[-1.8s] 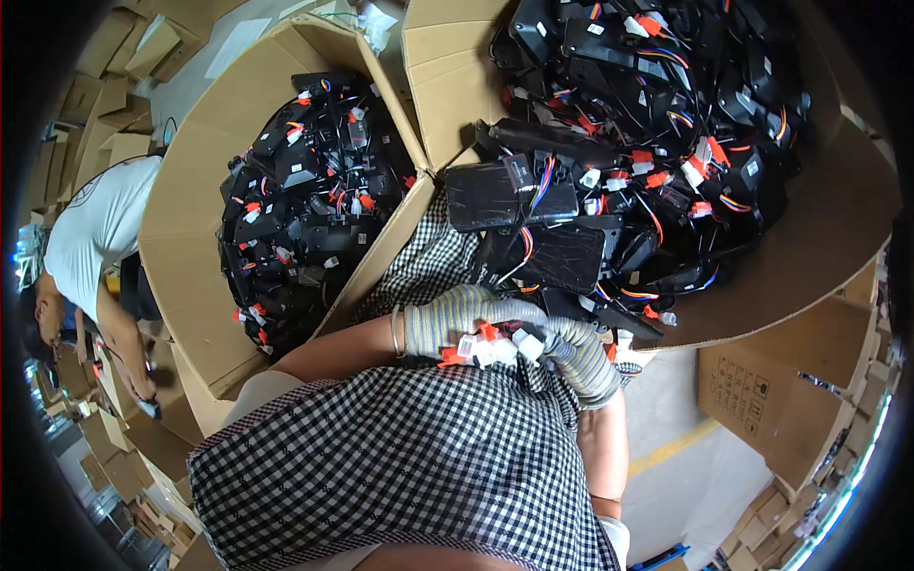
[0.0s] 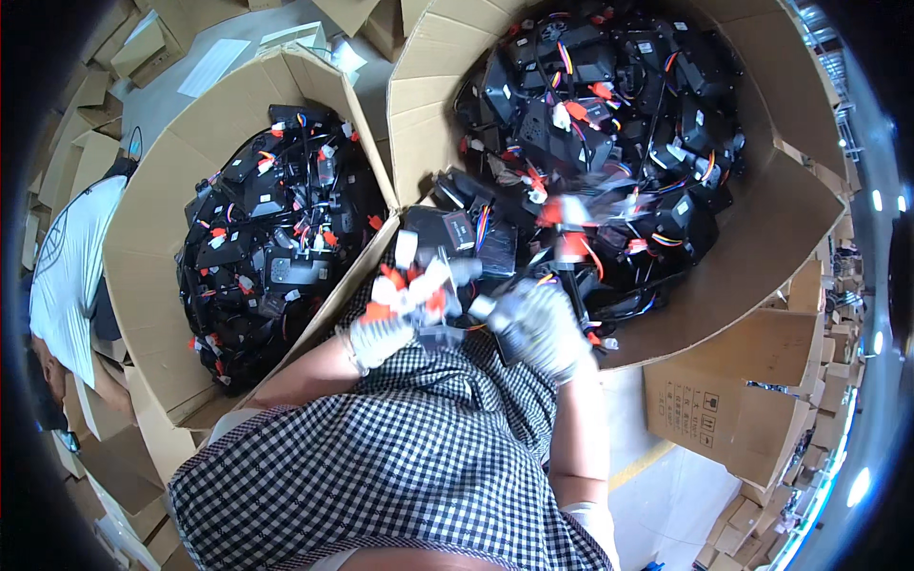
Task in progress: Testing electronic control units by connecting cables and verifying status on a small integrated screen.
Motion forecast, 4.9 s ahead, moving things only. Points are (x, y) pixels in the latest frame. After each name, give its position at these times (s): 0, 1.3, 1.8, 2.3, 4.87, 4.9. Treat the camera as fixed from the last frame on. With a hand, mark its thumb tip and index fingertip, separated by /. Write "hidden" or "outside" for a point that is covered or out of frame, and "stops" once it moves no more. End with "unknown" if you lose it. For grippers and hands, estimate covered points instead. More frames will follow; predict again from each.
bunch of black display units with red and white connectors: (417, 290) (432, 310) (431, 323) (389, 324) (456, 323) (453, 320)
test cable with white plug: (484, 308) (486, 326) (479, 331) (434, 345) (496, 348) (495, 346)
left hand: (443, 292)/(456, 285) (423, 300)/(444, 296) (435, 338)/(437, 315) (378, 307)/(399, 306) (467, 296)/(490, 314) (461, 293)/(486, 309)
right hand: (505, 309)/(509, 307) (509, 324)/(491, 341) (494, 330)/(477, 350) (448, 355)/(435, 362) (504, 358)/(508, 345) (502, 357)/(504, 343)

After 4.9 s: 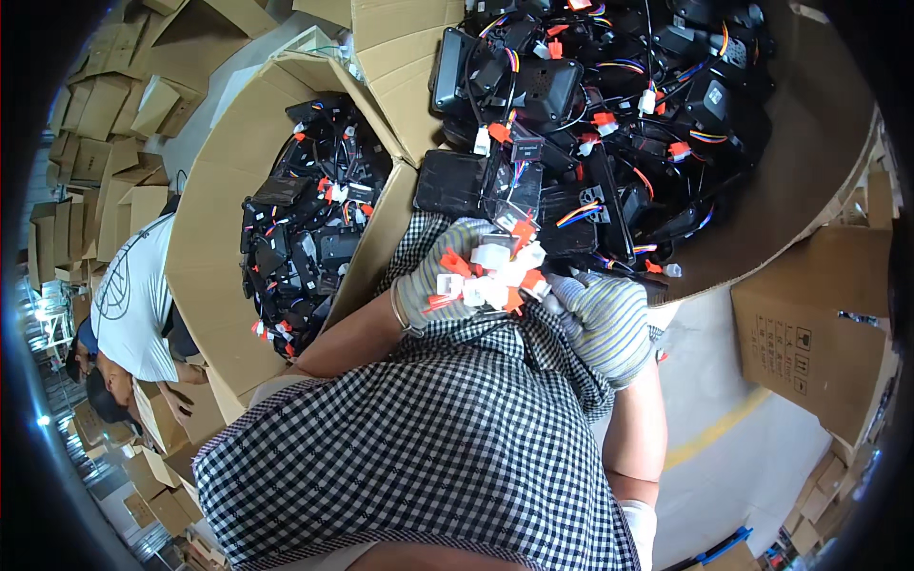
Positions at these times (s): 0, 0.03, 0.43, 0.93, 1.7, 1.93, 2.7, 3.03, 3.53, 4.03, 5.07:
bunch of black display units with red and white connectors: (490, 268) (486, 266) (505, 320) (513, 341) (510, 328) (488, 296) (489, 262) (526, 273) (501, 255) (501, 287) (521, 332)
test cable with white plug: (543, 290) (540, 288) (559, 346) (557, 372) (548, 352) (618, 265) (572, 214) (620, 259) (572, 266) (567, 306) (574, 351)
black display unit with cable: (546, 89) (546, 89) (563, 87) (618, 142) (588, 141) (588, 141) (571, 126) (574, 123) (566, 123) (573, 126) hidden
black display unit with cable: hidden hidden hidden (491, 8) (491, 8) (491, 8) (486, 30) (451, 75) (453, 81) (445, 82) (657, 159)
left hand: (497, 237)/(526, 253) (490, 235)/(519, 247) (505, 303)/(510, 296) (523, 324)/(527, 320) (517, 302)/(525, 294) (504, 292)/(515, 271) (515, 265)/(515, 219) (536, 265)/(551, 245) (488, 232)/(510, 226) (501, 299)/(520, 273) (521, 306)/(531, 306)
right hand: (553, 301)/(556, 284) (549, 300)/(551, 284) (561, 96)/(592, 78) (589, 199)/(592, 154) (560, 367)/(557, 348) (605, 279)/(607, 268) (564, 228)/(552, 211) (619, 279)/(603, 251) (601, 266)/(575, 292) (569, 216)/(571, 212) (656, 199)/(666, 172)

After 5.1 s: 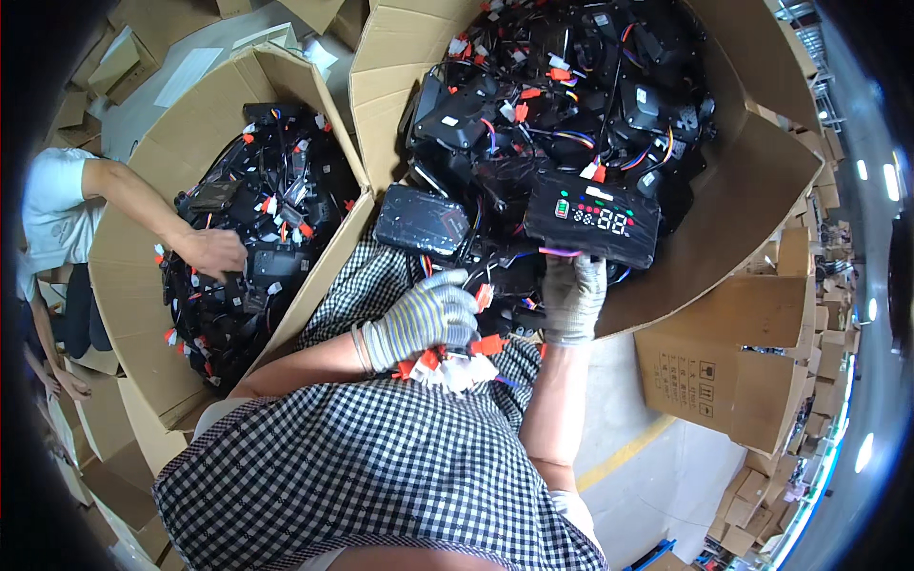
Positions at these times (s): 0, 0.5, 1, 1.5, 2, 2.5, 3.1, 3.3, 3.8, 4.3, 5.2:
bunch of black display units with red and white connectors: (454, 363) (420, 317) (438, 328) (442, 278) (440, 297) (455, 345) (465, 373) (464, 365) (413, 231) (183, 219) hidden
test cable with white plug: (503, 380) (547, 327) (486, 343) (526, 318) (492, 316) (524, 373) (518, 369) (515, 367) (508, 363) (524, 332) (508, 288)
black display unit with cable: (591, 220) (562, 216) hidden hidden hidden hidden hidden hidden hidden hidden hidden
black display unit with cable: (454, 121) (454, 121) (441, 135) (464, 142) (457, 140) (449, 135) (537, 170) (547, 175) hidden hidden hidden
left hand: (455, 339)/(463, 339) (441, 312)/(440, 300) (454, 318)/(467, 294) (439, 298)/(449, 255) (441, 295)/(434, 290) (453, 336)/(464, 321) (471, 345)/(482, 344) (465, 337)/(480, 337) (417, 242)/(415, 220) (66, 160)/(78, 137) (533, 142)/(527, 147)
right hand: (586, 253)/(595, 231) (536, 336)/(534, 318) (484, 323)/(521, 272) (530, 323)/(512, 329) (502, 322)/(492, 338) (510, 199)/(517, 166) (544, 201)/(542, 166) (548, 217)/(549, 186) (515, 373)/(495, 361) (527, 340)/(511, 342) (508, 295)/(494, 301)

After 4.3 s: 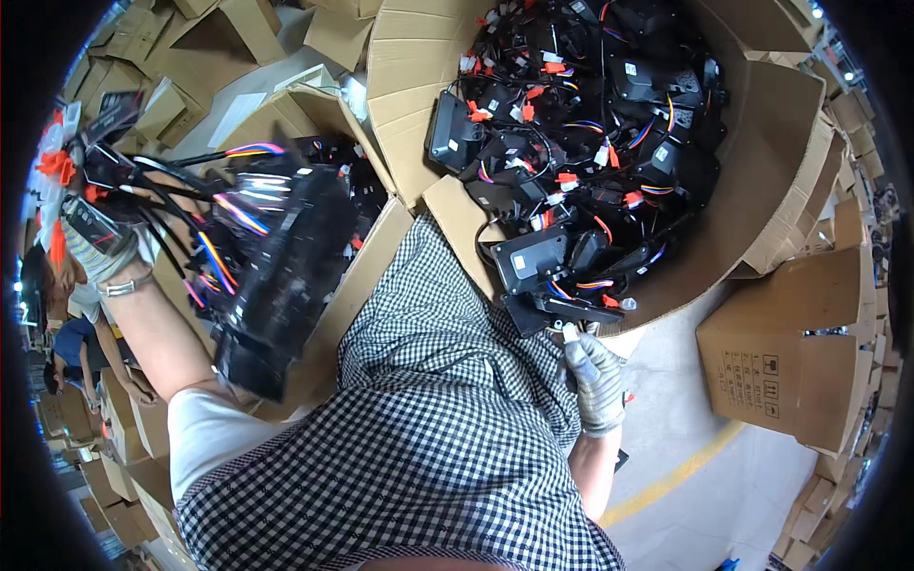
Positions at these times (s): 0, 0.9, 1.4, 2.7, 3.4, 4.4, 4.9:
test cable with white plug: (571, 334) (553, 291) (552, 297) (473, 339) hidden hidden hidden
bunch of black display units with tagged cables: hidden hidden hidden hidden hidden (464, 336) (430, 311)
black display unit with cable: hidden hidden (492, 188) (497, 253) (496, 263) (488, 237) (510, 250)
left hand: (115, 193)/(125, 173) (564, 142)/(560, 149) (457, 243)/(482, 245) (459, 341)/(473, 333) (424, 306)/(454, 312) (471, 308)/(519, 319) (473, 297)/(480, 331)
right hand: (573, 342)/(558, 345) (553, 298)/(540, 305) (554, 304)/(538, 307) (475, 341)/(483, 358) (542, 197)/(543, 202) (472, 345)/(460, 324) (602, 281)/(590, 271)

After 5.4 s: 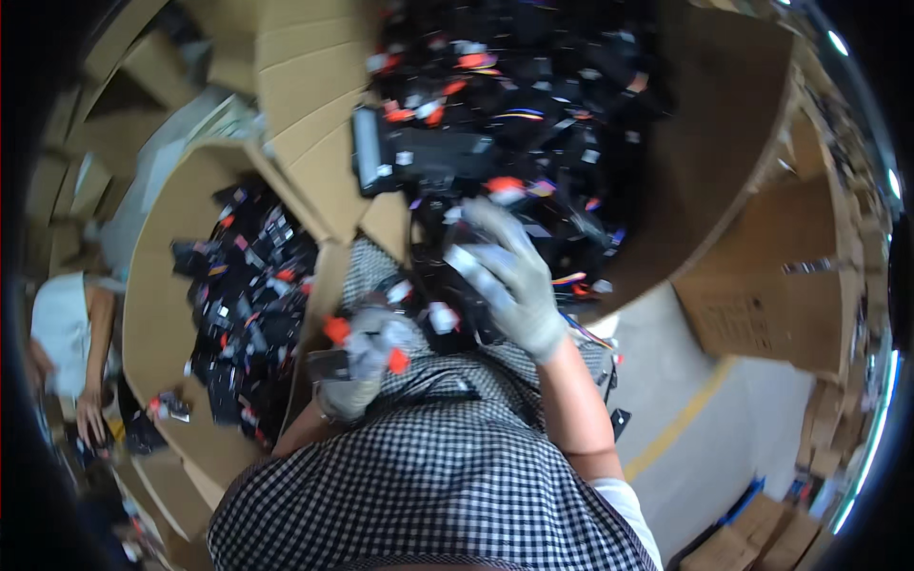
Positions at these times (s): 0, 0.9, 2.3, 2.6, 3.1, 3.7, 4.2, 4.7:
test cable with white plug: hidden (456, 360) (496, 388) (466, 345) (460, 336) (455, 328) (456, 303) (467, 355)
bunch of black display units with tagged cables: (366, 347) (416, 358) (448, 392) (424, 347) (347, 328) (385, 258) (413, 307) (440, 359)
black display unit with cable: hidden hidden (493, 154) (409, 200) (417, 211) (420, 216) (422, 212) (428, 210)
left hand: (394, 332)/(401, 333) (442, 367)/(453, 340) (465, 380)/(494, 369) (441, 351)/(445, 311) (343, 324)/(372, 308) (393, 259)/(413, 238) (443, 327)/(455, 286) (446, 363)/(461, 337)
right hand: (470, 267)/(456, 250) (475, 355)/(468, 377) (471, 215)/(473, 191) (465, 337)/(461, 317) (439, 275)/(441, 271) (470, 332)/(468, 326) (466, 316)/(475, 319) (479, 359)/(481, 367)

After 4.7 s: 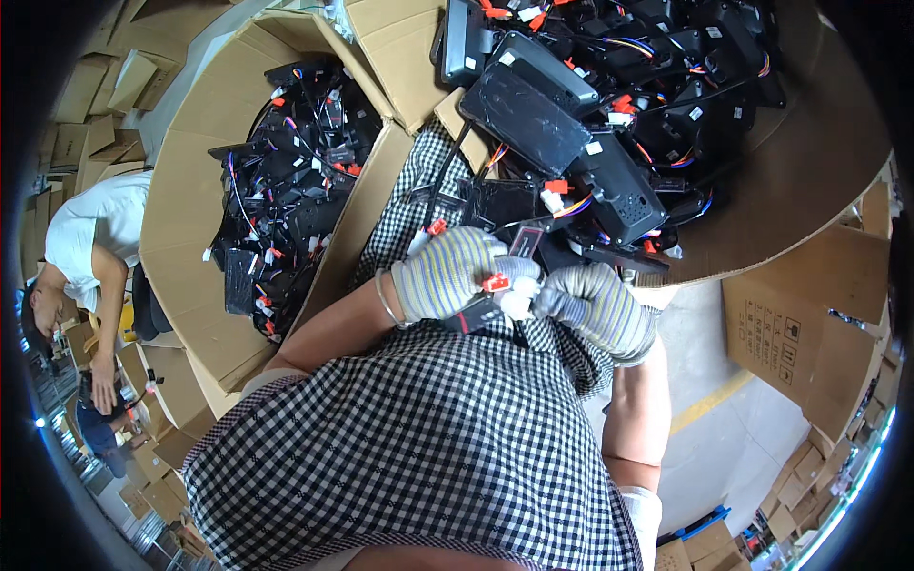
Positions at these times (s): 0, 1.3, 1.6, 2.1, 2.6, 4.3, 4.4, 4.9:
test cable with white plug: (531, 290) (546, 338) (600, 288) hidden hidden (560, 299) (567, 321) (544, 350)
bunch of black display units with tagged cables: (497, 285) (505, 300) (533, 310) (548, 352) (486, 205) (505, 252) (517, 272) (509, 302)
black display unit with cable: (524, 118) (513, 113) (507, 111) (521, 121) (539, 116) (536, 115) (530, 110) (520, 128)
black display unit with cable: (620, 188) (599, 161) (585, 164) (588, 179) (583, 189) hidden hidden (573, 209)
left hand: (502, 292)/(527, 268) (531, 309)/(566, 280) (543, 319)/(541, 299) (536, 339)/(532, 325) (502, 232)/(515, 209) (516, 292)/(532, 255) (524, 310)/(542, 269) (510, 332)/(520, 310)
right hand: (544, 299)/(542, 307) (616, 255)/(615, 235) (645, 272)/(629, 266) (489, 218)/(484, 207) (519, 235)/(517, 222) (545, 121)/(561, 75) (538, 105)/(550, 66) (532, 72)/(540, 47)

